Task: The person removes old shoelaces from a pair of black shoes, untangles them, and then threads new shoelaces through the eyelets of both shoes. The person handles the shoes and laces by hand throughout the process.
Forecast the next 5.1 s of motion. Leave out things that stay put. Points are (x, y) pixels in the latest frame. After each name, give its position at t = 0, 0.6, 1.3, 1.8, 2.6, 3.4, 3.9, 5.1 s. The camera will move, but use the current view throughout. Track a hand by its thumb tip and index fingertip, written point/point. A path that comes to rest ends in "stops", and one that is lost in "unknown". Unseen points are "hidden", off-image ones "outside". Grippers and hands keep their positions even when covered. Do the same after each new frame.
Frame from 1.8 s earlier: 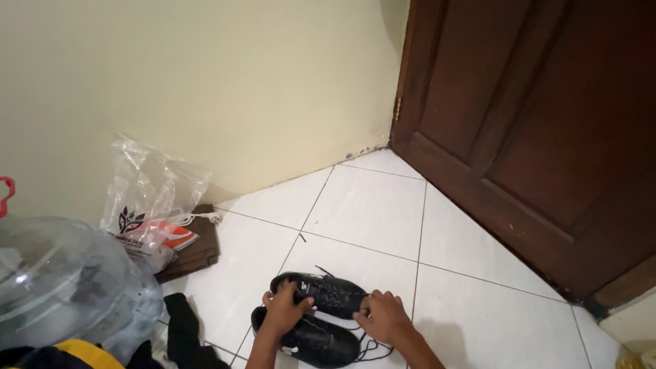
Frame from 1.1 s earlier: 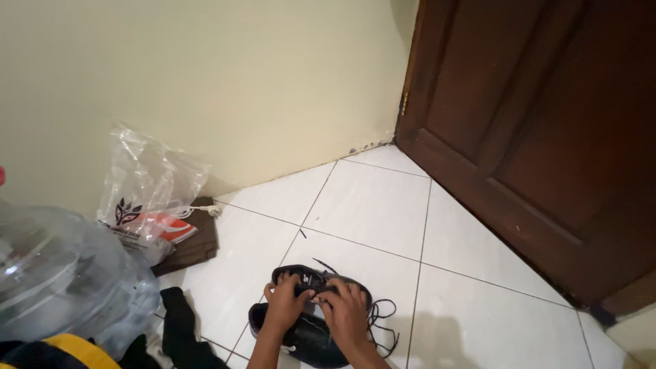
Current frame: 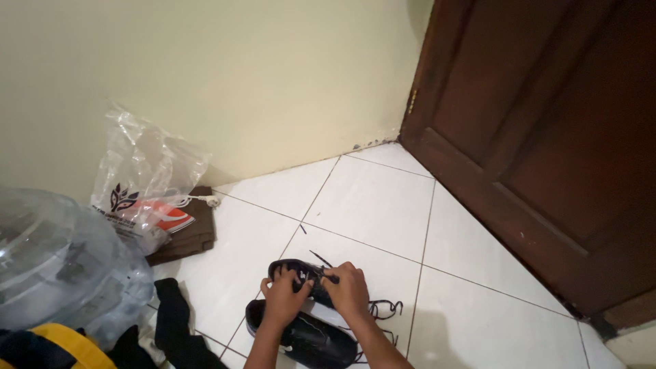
black shoe: (316, 284) (318, 289) (324, 283) (325, 284) (321, 286) (321, 284) (321, 284) (334, 284)
black shoelace: (326, 275) (324, 282) (355, 261) (399, 271) (339, 285) (338, 285) (335, 278) (378, 278)
left hand: (311, 283)/(297, 285) (312, 283)/(300, 280) (313, 281)/(302, 282) (315, 282)/(304, 281) (317, 290)/(304, 285) (318, 286)/(304, 279) (319, 286)/(306, 281) (327, 284)/(312, 278)
right hand: (323, 280)/(326, 273) (324, 279)/(323, 289) (398, 245)/(386, 247) (466, 221)/(455, 218) (329, 282)/(333, 281) (333, 291)/(336, 284) (332, 280)/(338, 283) (414, 248)/(413, 233)

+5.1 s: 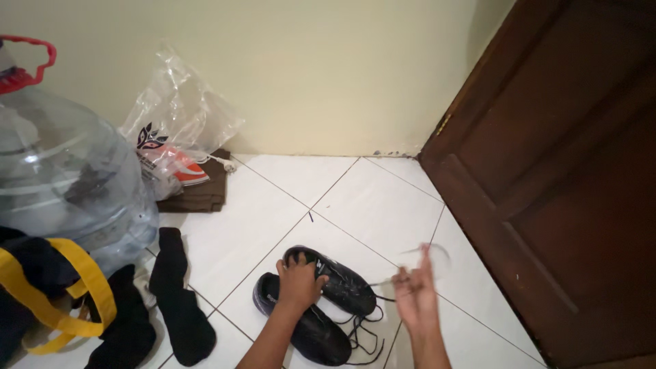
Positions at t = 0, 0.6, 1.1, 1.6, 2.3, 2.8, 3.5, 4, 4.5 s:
black shoelace: (375, 285) (356, 282) (345, 281) (342, 279) (344, 305) (345, 295) (350, 286) (341, 279) (341, 282)
right hand: (422, 266)/(423, 251) (342, 301)/(344, 292) (334, 292)/(336, 281) (340, 305)/(339, 293) (337, 363)/(335, 357) outside/(359, 367) (409, 342)/(415, 341) (328, 296)/(329, 286) (340, 299)/(335, 295)

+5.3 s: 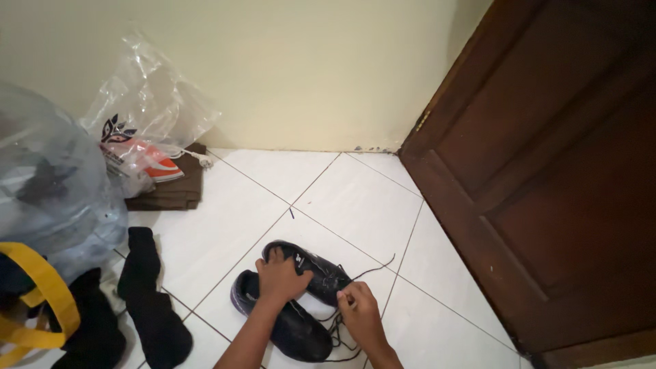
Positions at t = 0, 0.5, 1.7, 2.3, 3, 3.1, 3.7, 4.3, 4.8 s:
black shoelace: (338, 283) (333, 272) (333, 275) (334, 273) (335, 273) (335, 272) (335, 268) (369, 284) (350, 283)
right hand: (338, 297)/(341, 296) (330, 296)/(327, 271) (325, 280)/(333, 276) (329, 278)/(333, 276) (343, 278)/(336, 284) (338, 279)/(336, 281) (345, 269)/(337, 268) (482, 265)/(487, 248) (342, 278)/(360, 256)

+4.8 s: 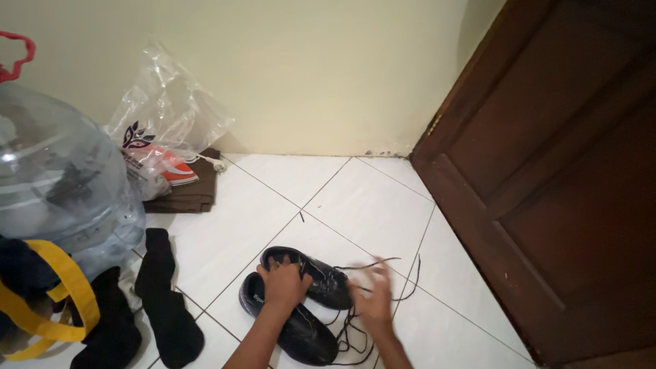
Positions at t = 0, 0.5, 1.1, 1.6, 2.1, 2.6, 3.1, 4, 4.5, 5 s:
black shoelace: (359, 286) (349, 277) (358, 295) (379, 298) stops
left hand: (308, 279)/(296, 277) (308, 280)/(297, 275) (306, 280)/(294, 272) (309, 287)/(299, 280) (308, 286)/(299, 280) (309, 285)/(302, 274) (310, 276)/(299, 280) (308, 273)/(301, 264) stops
right hand: (350, 280)/(368, 259) (330, 296)/(330, 293) (354, 330)/(351, 327) (427, 298)/(415, 304) (420, 294)/(408, 297) (436, 316)/(427, 311) (345, 324)/(340, 310) (339, 315)/(333, 293) (338, 315)/(336, 301) (337, 307)/(333, 297)

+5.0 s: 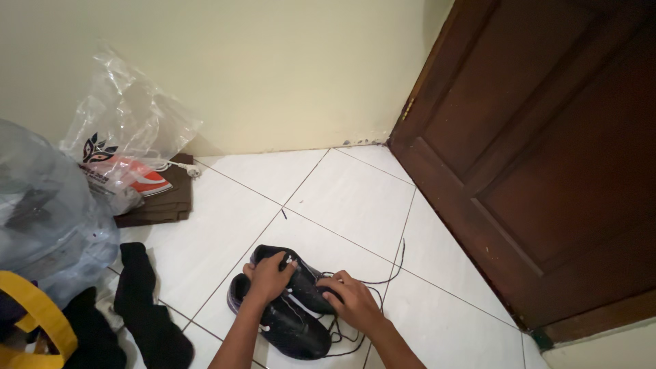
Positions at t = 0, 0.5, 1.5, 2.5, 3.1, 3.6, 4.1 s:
black shoelace: (367, 283) (367, 284) (421, 287) (368, 292) (348, 270) (352, 277) (349, 276)
left hand: (295, 263)/(284, 256) (296, 265)/(284, 256) (281, 264)/(272, 260) (281, 261)/(273, 256) stops
right hand: (324, 295)/(319, 285) (331, 290)/(326, 291) (566, 295)/(557, 300) (377, 293)/(372, 278) (338, 289)/(340, 295) (307, 291)/(309, 289) (357, 286)/(352, 291)

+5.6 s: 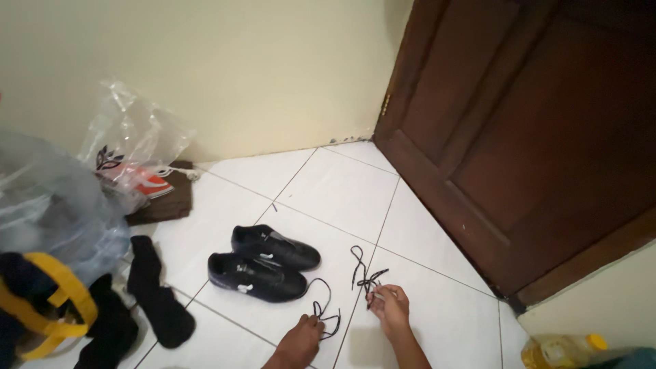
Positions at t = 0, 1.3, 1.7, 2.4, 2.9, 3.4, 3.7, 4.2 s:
black shoelace: (365, 277) (362, 304) stops
black shoelace: (322, 313) (330, 307) (335, 298) (328, 291) (332, 264) (336, 234) (349, 234) (346, 231)
left hand: (313, 341)/(319, 333) (264, 254)/(263, 245) (239, 256)/(244, 252) (350, 273)/(346, 249) (348, 259)/(351, 276) (342, 280)/(339, 301) (341, 293)/(335, 312) (336, 315)/(330, 331)
right hand: (380, 288)/(383, 287) (351, 298)/(344, 300) (372, 281)/(366, 284) (341, 260)/(341, 264) (355, 215)/(349, 225) (374, 181)/(360, 180) (397, 151)/(380, 154) (384, 165)/(377, 170)

